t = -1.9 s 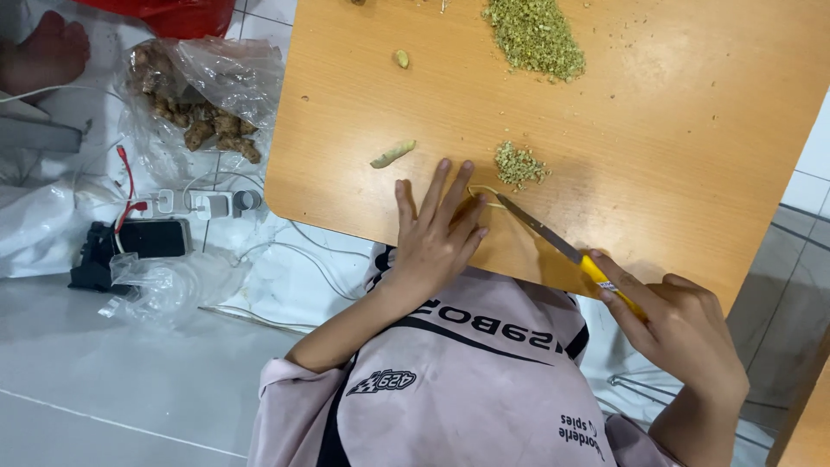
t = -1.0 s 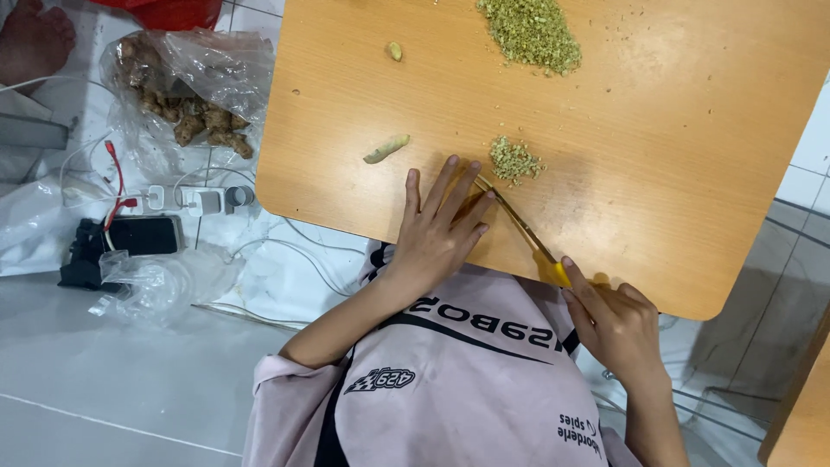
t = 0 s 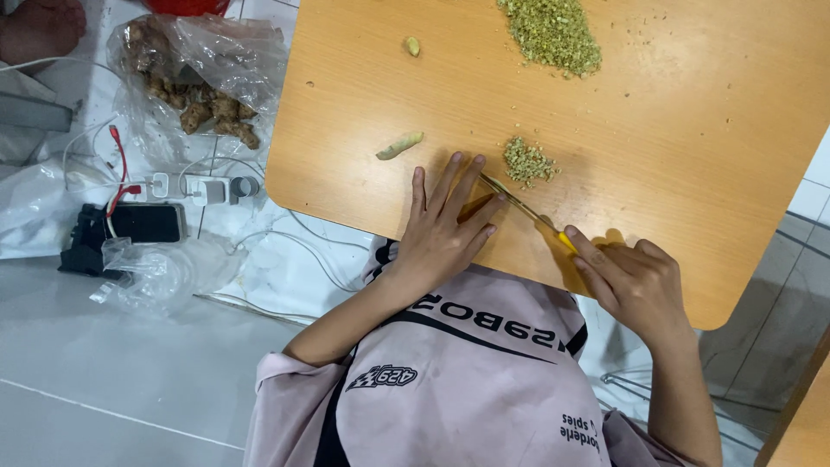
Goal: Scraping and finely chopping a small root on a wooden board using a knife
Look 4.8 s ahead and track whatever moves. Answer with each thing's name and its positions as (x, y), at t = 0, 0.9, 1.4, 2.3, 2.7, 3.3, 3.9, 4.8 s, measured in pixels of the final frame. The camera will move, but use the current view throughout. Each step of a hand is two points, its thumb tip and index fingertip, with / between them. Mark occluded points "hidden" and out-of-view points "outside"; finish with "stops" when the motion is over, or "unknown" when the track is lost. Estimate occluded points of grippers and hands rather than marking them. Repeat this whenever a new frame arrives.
yellow-handled knife: (552, 230) (558, 231) (556, 231) (589, 270) (617, 288) (551, 264) (597, 243) (555, 236)
thin pale root strips: (494, 187) (495, 190) (495, 189) (499, 191) (504, 192) (504, 192) (504, 192) (509, 173)
left hand: (494, 229)/(501, 195) (494, 228)/(502, 194) (495, 227)/(502, 193) (492, 228)/(496, 197) (477, 212)/(477, 196) (473, 206)/(470, 199) (435, 202)/(451, 174) (497, 178)/(501, 178)
right hand: (582, 255)/(576, 232) (589, 257)/(581, 231) (594, 259)/(583, 224) (626, 312)/(620, 275) (646, 340)/(648, 296) (575, 310)/(575, 268) (606, 291)/(622, 253) (576, 277)/(574, 245)

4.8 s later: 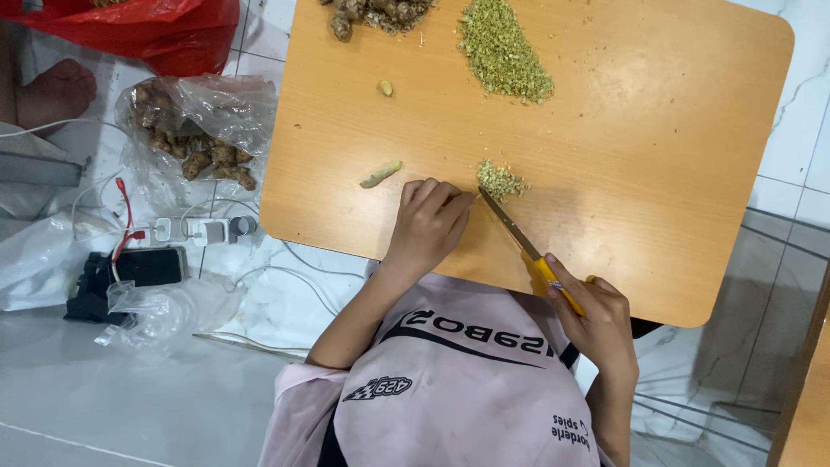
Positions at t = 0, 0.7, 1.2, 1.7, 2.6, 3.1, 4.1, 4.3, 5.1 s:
yellow-handled knife: (532, 252) (525, 251) (499, 232) (505, 235) (502, 232) (497, 218) stops
left hand: (470, 201)/(473, 201) (466, 202)/(472, 202) (467, 205)/(471, 206) (471, 201)/(470, 192) (470, 201)/(473, 188) (466, 203)/(468, 170) (471, 201)/(474, 192) (470, 201)/(474, 192) (467, 202)/(478, 182)
right hand: (556, 289)/(549, 259) (551, 287)/(540, 259) (517, 261)/(509, 236) (523, 270)/(517, 240) (523, 266)/(512, 237) (516, 254)/(509, 223) (510, 254)/(503, 226) (511, 253)/(506, 227) (516, 257)/(512, 232)

